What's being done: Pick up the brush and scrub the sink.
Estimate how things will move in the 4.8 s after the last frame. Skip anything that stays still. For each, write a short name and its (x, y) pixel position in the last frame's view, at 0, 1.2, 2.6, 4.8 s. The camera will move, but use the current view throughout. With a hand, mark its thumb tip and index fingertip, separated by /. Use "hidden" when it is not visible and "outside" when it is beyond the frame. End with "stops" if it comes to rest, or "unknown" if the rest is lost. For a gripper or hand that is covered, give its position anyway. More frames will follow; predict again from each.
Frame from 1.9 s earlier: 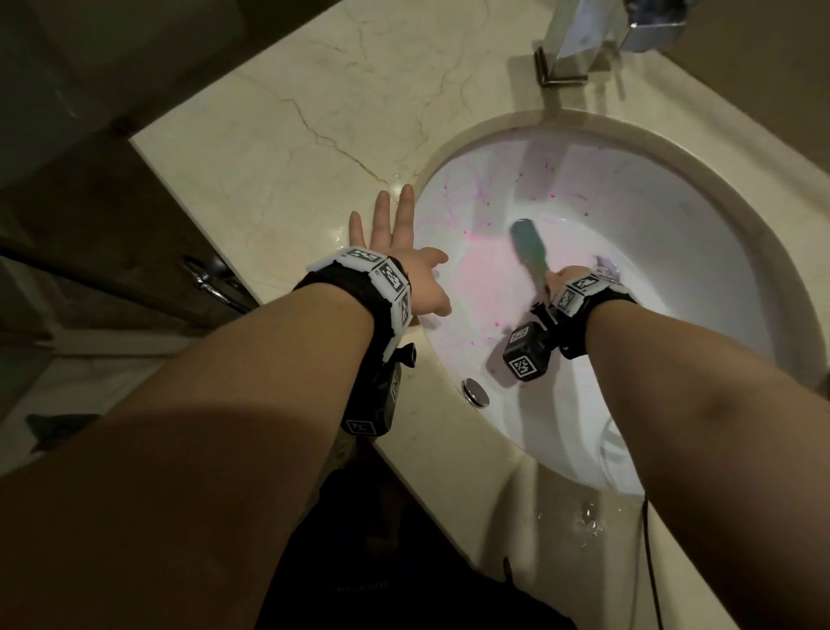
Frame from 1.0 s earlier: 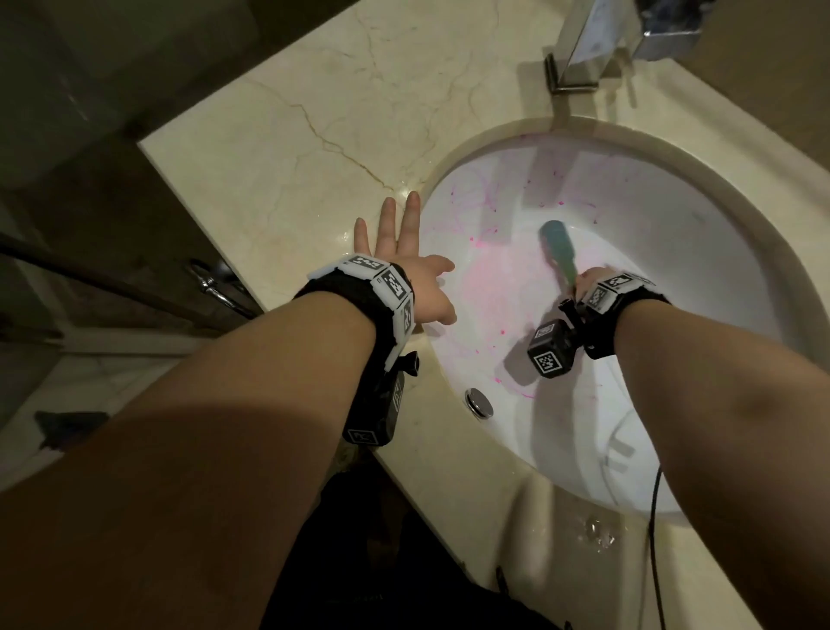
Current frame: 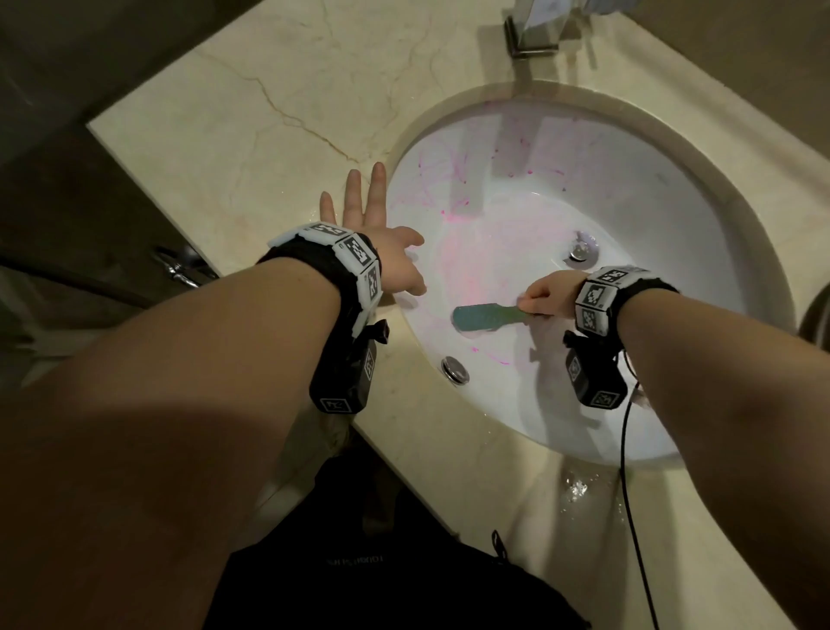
teal scrub brush: (489, 316) (510, 352) (530, 344) (767, 375)
left hand: (423, 285)/(421, 236) (422, 287)/(421, 239) (421, 289)/(420, 247) (503, 380)/(545, 286)
right hand: (517, 300)/(533, 313) (539, 334)/(554, 344) (559, 328)/(574, 338) (792, 460)/(801, 466)

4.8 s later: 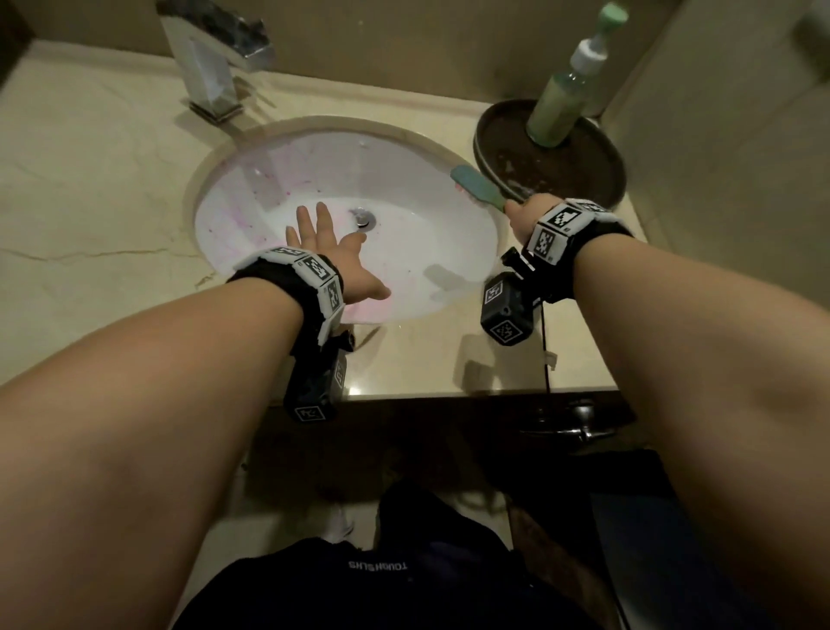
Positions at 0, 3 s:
teal scrub brush: (480, 187) (405, 224)
left hand: (388, 291)/(361, 230) (272, 212)/(220, 161)
right hand: (514, 209)/(523, 214) (413, 239)/(418, 242)

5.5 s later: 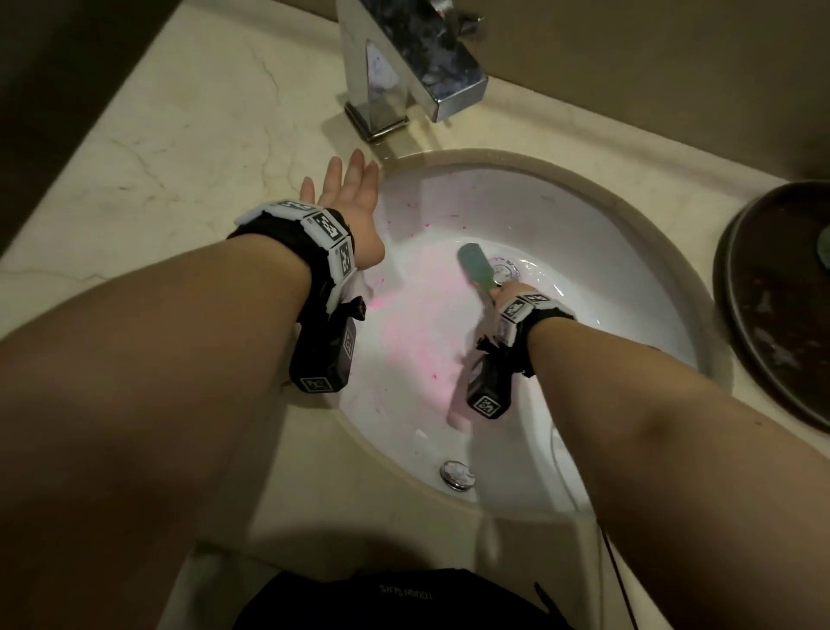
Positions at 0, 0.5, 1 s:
teal scrub brush: hidden (419, 268) (481, 273)

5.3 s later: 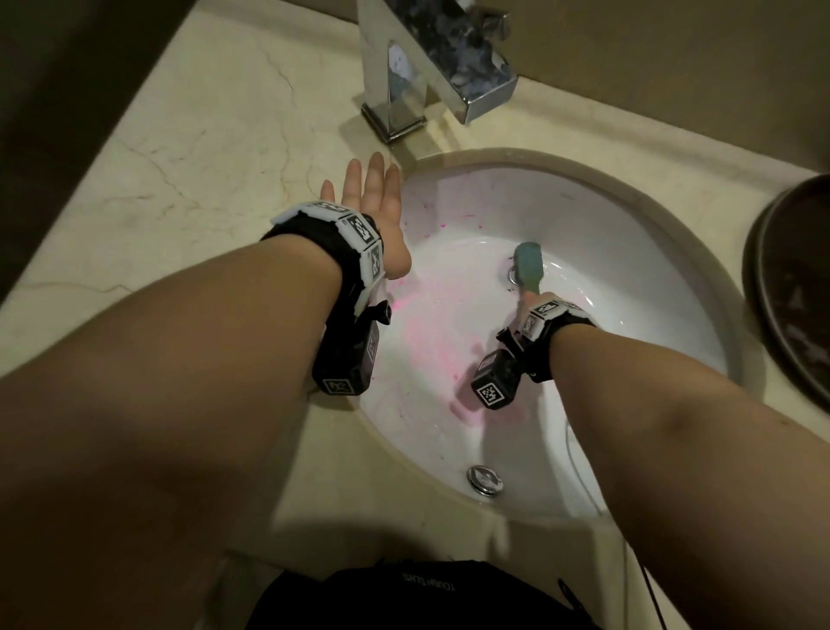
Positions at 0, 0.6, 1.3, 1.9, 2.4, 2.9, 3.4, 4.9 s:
teal scrub brush: (529, 270) (512, 271) (414, 329) (432, 274) (423, 286) (430, 273) (435, 276) (434, 325)
left hand: (386, 251)/(389, 171) (387, 254)/(388, 170) (348, 321)/(310, 237) (362, 324)/(307, 236) (377, 327)/(309, 236) (378, 324)/(311, 236) (380, 321)/(311, 235) (378, 317)/(313, 236)
right hand: (517, 307)/(521, 302) (510, 330)/(521, 304) (457, 347)/(456, 360) (459, 316)/(458, 294) (473, 329)/(459, 300) (451, 304)/(464, 299) (456, 311)/(469, 295) (484, 349)/(488, 348)

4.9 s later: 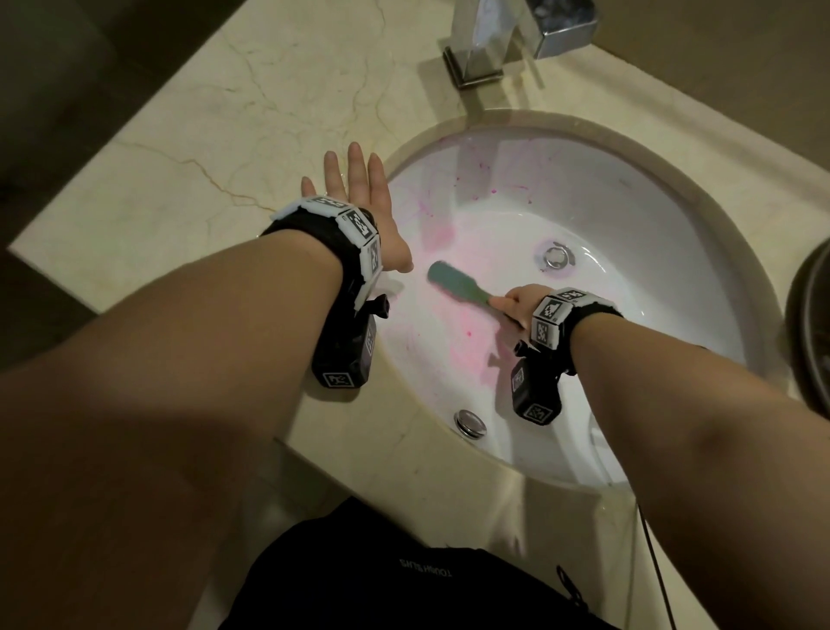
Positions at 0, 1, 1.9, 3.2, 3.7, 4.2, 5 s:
teal scrub brush: (460, 284) (457, 309) (501, 267) hidden (571, 268) (603, 291) (520, 308)
left hand: (409, 252)/(369, 160) (407, 248)/(370, 161) (410, 253)/(370, 159) (412, 259)/(371, 159) (411, 258)/(371, 157) (445, 327)/(403, 211) (484, 385)/(418, 291)
right hand: (503, 318)/(507, 320) (490, 319)/(517, 339) (530, 323)/(529, 278) unknown

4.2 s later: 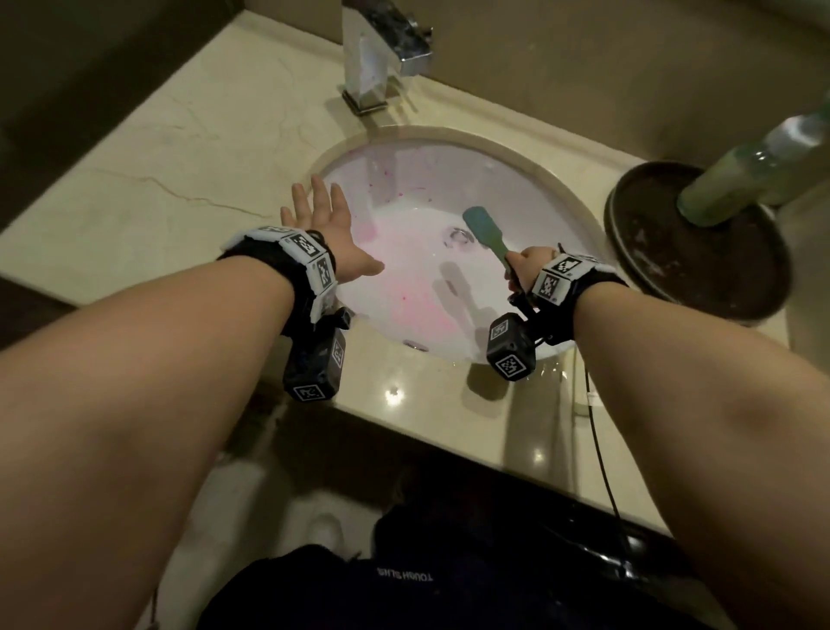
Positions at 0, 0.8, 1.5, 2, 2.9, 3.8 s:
teal scrub brush: (488, 233) (434, 256) (432, 319) (425, 320) (422, 293) (461, 324)
left hand: (379, 266)/(332, 186) (418, 307)/(354, 247) (394, 297)/(324, 242) (395, 294)/(336, 250) stops
right hand: (507, 254)/(507, 266) (450, 274)/(459, 291) (449, 315)/(469, 316) (442, 316)/(459, 318) (439, 290)/(458, 295) (483, 315)/(497, 316)

